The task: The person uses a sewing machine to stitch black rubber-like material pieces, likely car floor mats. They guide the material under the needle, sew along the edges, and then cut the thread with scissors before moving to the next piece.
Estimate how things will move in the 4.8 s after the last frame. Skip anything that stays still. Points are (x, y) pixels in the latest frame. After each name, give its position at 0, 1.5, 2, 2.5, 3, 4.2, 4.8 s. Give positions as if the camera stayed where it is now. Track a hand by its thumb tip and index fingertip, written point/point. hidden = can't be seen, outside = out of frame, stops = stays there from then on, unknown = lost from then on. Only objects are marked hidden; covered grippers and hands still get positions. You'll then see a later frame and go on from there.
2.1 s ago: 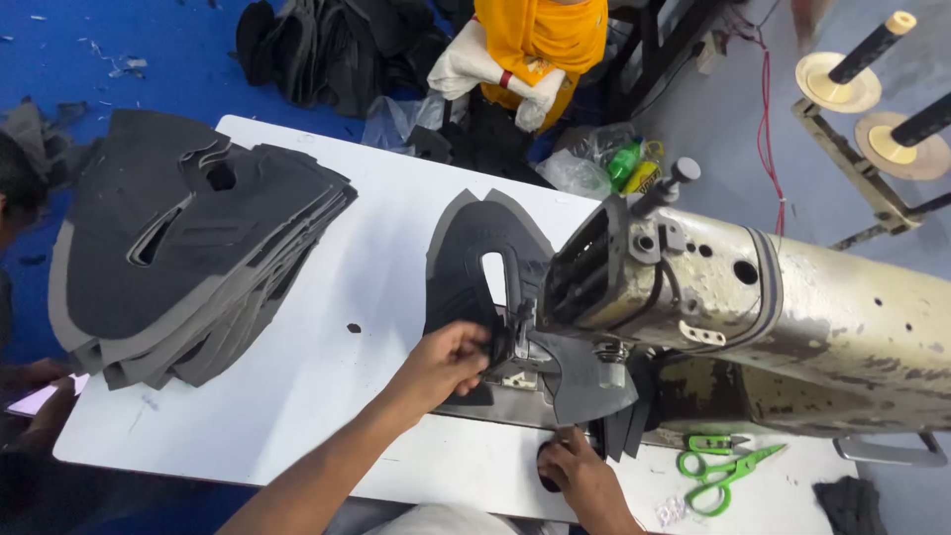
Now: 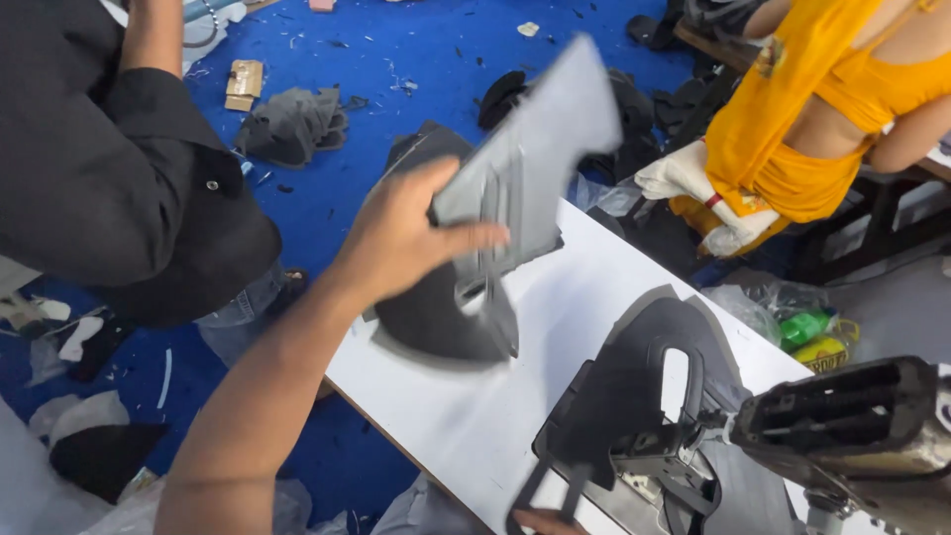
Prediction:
black shoe upper with grey edge: (498, 208) (626, 466) (632, 473) (617, 467) (617, 466) (618, 472) (622, 466)
black U-shaped trim strip: (547, 498) hidden outside outside (661, 492) (648, 493) (655, 486)
left hand: (503, 242)/(477, 194) (624, 422)/(620, 417) (620, 491)/(633, 492) (608, 483)/(614, 481) (613, 499)/(617, 485) (621, 508)/(619, 487) (621, 498)/(620, 483)
right hand: outside/(511, 521) outside/(717, 528) outside outside/(638, 529) (640, 531)/(640, 484) outside/(680, 529) outside/(722, 531)

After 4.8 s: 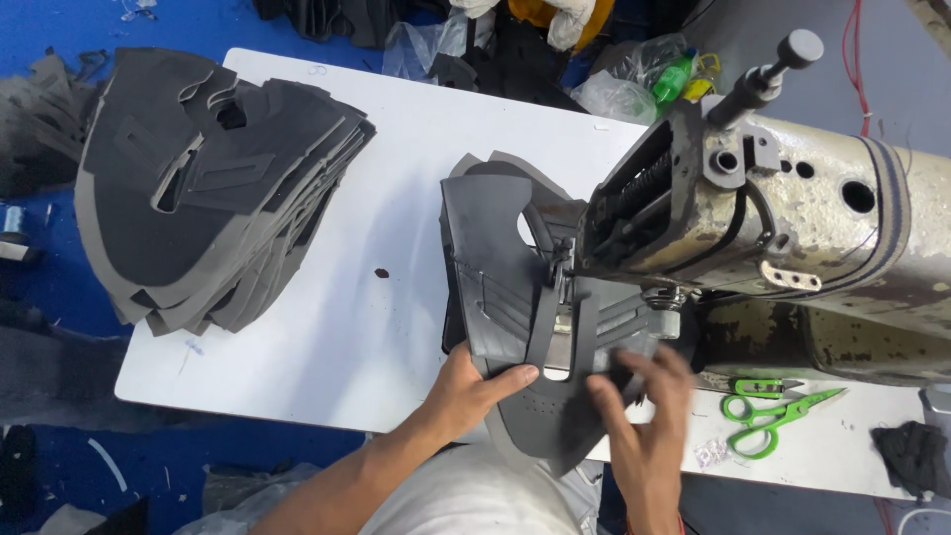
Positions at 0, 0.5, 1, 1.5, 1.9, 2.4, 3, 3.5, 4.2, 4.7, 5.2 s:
black shoe upper with grey edge: (525, 177) (525, 177) (525, 177) (525, 177) (525, 177) (435, 245) hidden hidden hidden hidden hidden
black shoe upper with grey edge: (532, 336) (528, 316) (520, 314) (523, 308) (528, 306) (535, 318) (532, 313) (527, 302) (542, 267) (541, 266) (561, 268)
black U-shaped trim strip: (560, 345) (551, 322) (546, 314) (541, 308) (548, 306) (547, 318) (541, 309) (548, 301) (556, 262) (555, 257) hidden
left hand: (532, 373)/(532, 356) (529, 371)/(531, 356) (525, 367)/(532, 356) (534, 349)/(540, 341) (537, 350)/(544, 341) (538, 352)/(542, 335) (531, 344)/(540, 329) (539, 341)/(542, 319) (552, 290)/(555, 279) (541, 297)/(503, 253) (557, 262)/(568, 209)
right hand: (604, 381)/(629, 358) (550, 333)/(558, 326) (544, 339)/(543, 313) (550, 312)/(556, 309) (555, 316)/(572, 309) (528, 145)/(535, 122) (635, 253)/(636, 224) (586, 329)/(548, 289) (572, 312)/(582, 285) (572, 311)/(576, 292) (571, 301)/(583, 291)

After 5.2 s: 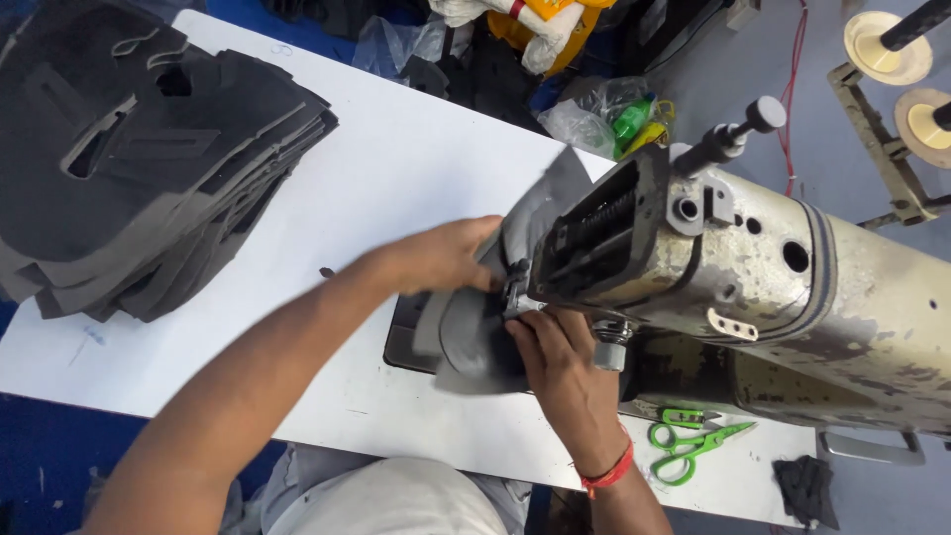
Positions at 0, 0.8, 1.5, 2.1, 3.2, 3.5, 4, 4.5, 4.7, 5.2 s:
black shoe upper with grey edge: (505, 290) (491, 306) (494, 302) (488, 331) (467, 351) (465, 357) (476, 332) (484, 316) (486, 309) (478, 315)
black U-shaped trim strip: hidden hidden hidden hidden (492, 336) (493, 334) (494, 308) (504, 268) (507, 261) (459, 296)
left hand: (502, 284)/(518, 231) (443, 258)/(464, 243) (491, 319)/(491, 308) (502, 286)/(504, 266) (493, 335)/(493, 273) (486, 339)/(491, 273) (489, 316)/(488, 246) (495, 283)/(486, 217) (490, 267)/(487, 217) (466, 429)/(483, 415)
right hand: (511, 325)/(525, 317) (518, 335)/(528, 312) (518, 335)/(517, 309) (512, 343)/(516, 315) (511, 354)/(509, 325) (494, 370)/(507, 335) (498, 352)/(509, 323) (506, 340)/(512, 314) (512, 346)/(515, 319) (563, 371)/(607, 336)

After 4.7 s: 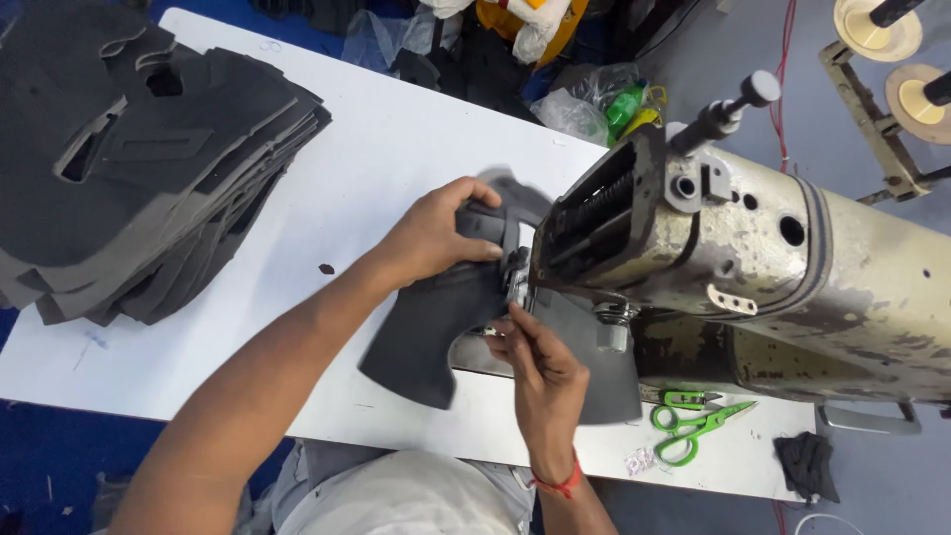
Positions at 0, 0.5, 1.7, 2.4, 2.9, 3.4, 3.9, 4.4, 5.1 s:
black shoe upper with grey edge: (490, 297) (486, 281) (458, 322) (484, 296) (494, 299) (498, 284) (496, 290) (476, 293) (431, 274)
black U-shaped trim strip: (510, 250) (468, 262) (442, 302) (482, 276) (494, 274) (510, 254) (511, 260) (473, 262) (453, 266)
left hand: (493, 255)/(488, 206) (475, 414)/(492, 400) (487, 324)/(481, 301) (503, 313)/(494, 275) (502, 309)/(486, 255) (478, 320)/(478, 317) (478, 308)/(485, 305) (492, 316)/(481, 312) (485, 317)/(468, 314)
right hand: (517, 334)/(519, 306) (568, 356)/(611, 321) (470, 381)/(533, 328) (507, 338)/(548, 294) (494, 369)/(545, 313) (494, 367)/(537, 318) (506, 338)/(534, 295) (534, 304)/(537, 300) (534, 349)/(552, 321)

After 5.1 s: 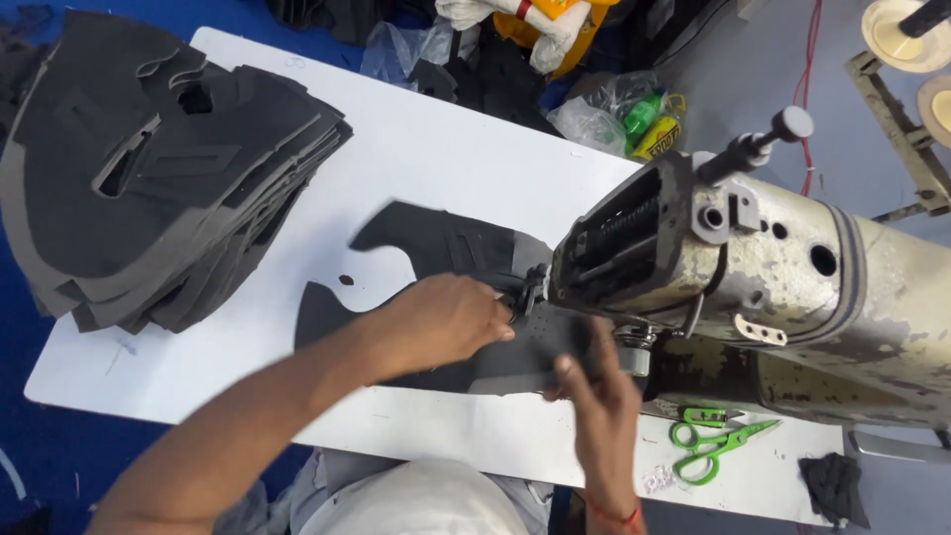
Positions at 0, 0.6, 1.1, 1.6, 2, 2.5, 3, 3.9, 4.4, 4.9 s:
black shoe upper with grey edge: (468, 290) (473, 315) (489, 319) (516, 329) (518, 312) (519, 278) (524, 259) (496, 281) stops
black U-shaped trim strip: (490, 282) (503, 274) (505, 282) (505, 314) (508, 295) (514, 256) (521, 239) (500, 241) stops
left hand: (514, 326)/(496, 321) (517, 311)/(490, 316) (521, 314)/(496, 322) (512, 350)/(517, 310) (509, 345)/(512, 292) (516, 312)/(521, 263) (520, 303)/(533, 267) outside/(771, 470) unknown
right hand: (563, 357)/(581, 330) (546, 342)/(565, 308) (541, 366)/(563, 324) (548, 416)/(570, 368) (563, 379)/(575, 335) (570, 331)/(579, 301) (573, 325)/(587, 298) (694, 429)/(708, 420) (679, 464)/(682, 450) (550, 349)/(557, 325)

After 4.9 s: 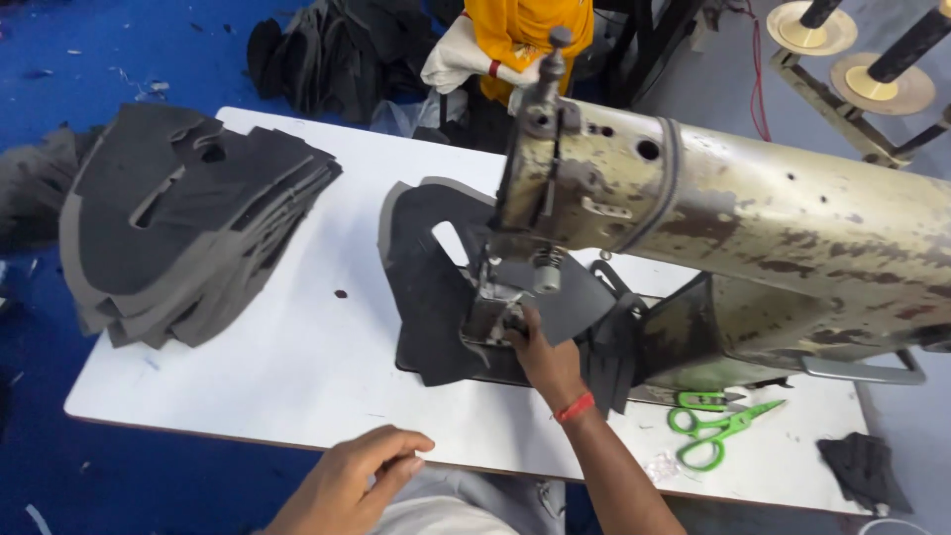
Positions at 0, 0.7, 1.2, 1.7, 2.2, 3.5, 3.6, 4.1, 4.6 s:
black shoe upper with grey edge: (168, 201) (168, 201) (168, 201) (198, 197) (163, 177) (465, 369) (498, 363) (466, 321) (460, 318)
black shoe upper with grey edge: hidden hidden hidden hidden (237, 247) (195, 210) stops
black U-shaped trim strip: (517, 320) (480, 423) (438, 425) (414, 421) (389, 418) hidden hidden hidden (541, 388)
left hand: (420, 461)/(428, 445) (463, 419)/(492, 395) (385, 348)/(401, 332) (170, 211)/(101, 189) (122, 153)/(79, 147) (380, 373)/(395, 343) (407, 338)/(419, 317) (428, 284)/(441, 283) (432, 356)/(451, 349)
right hand: (519, 331)/(523, 309) (511, 432)/(536, 418) (422, 472)/(424, 459) unknown

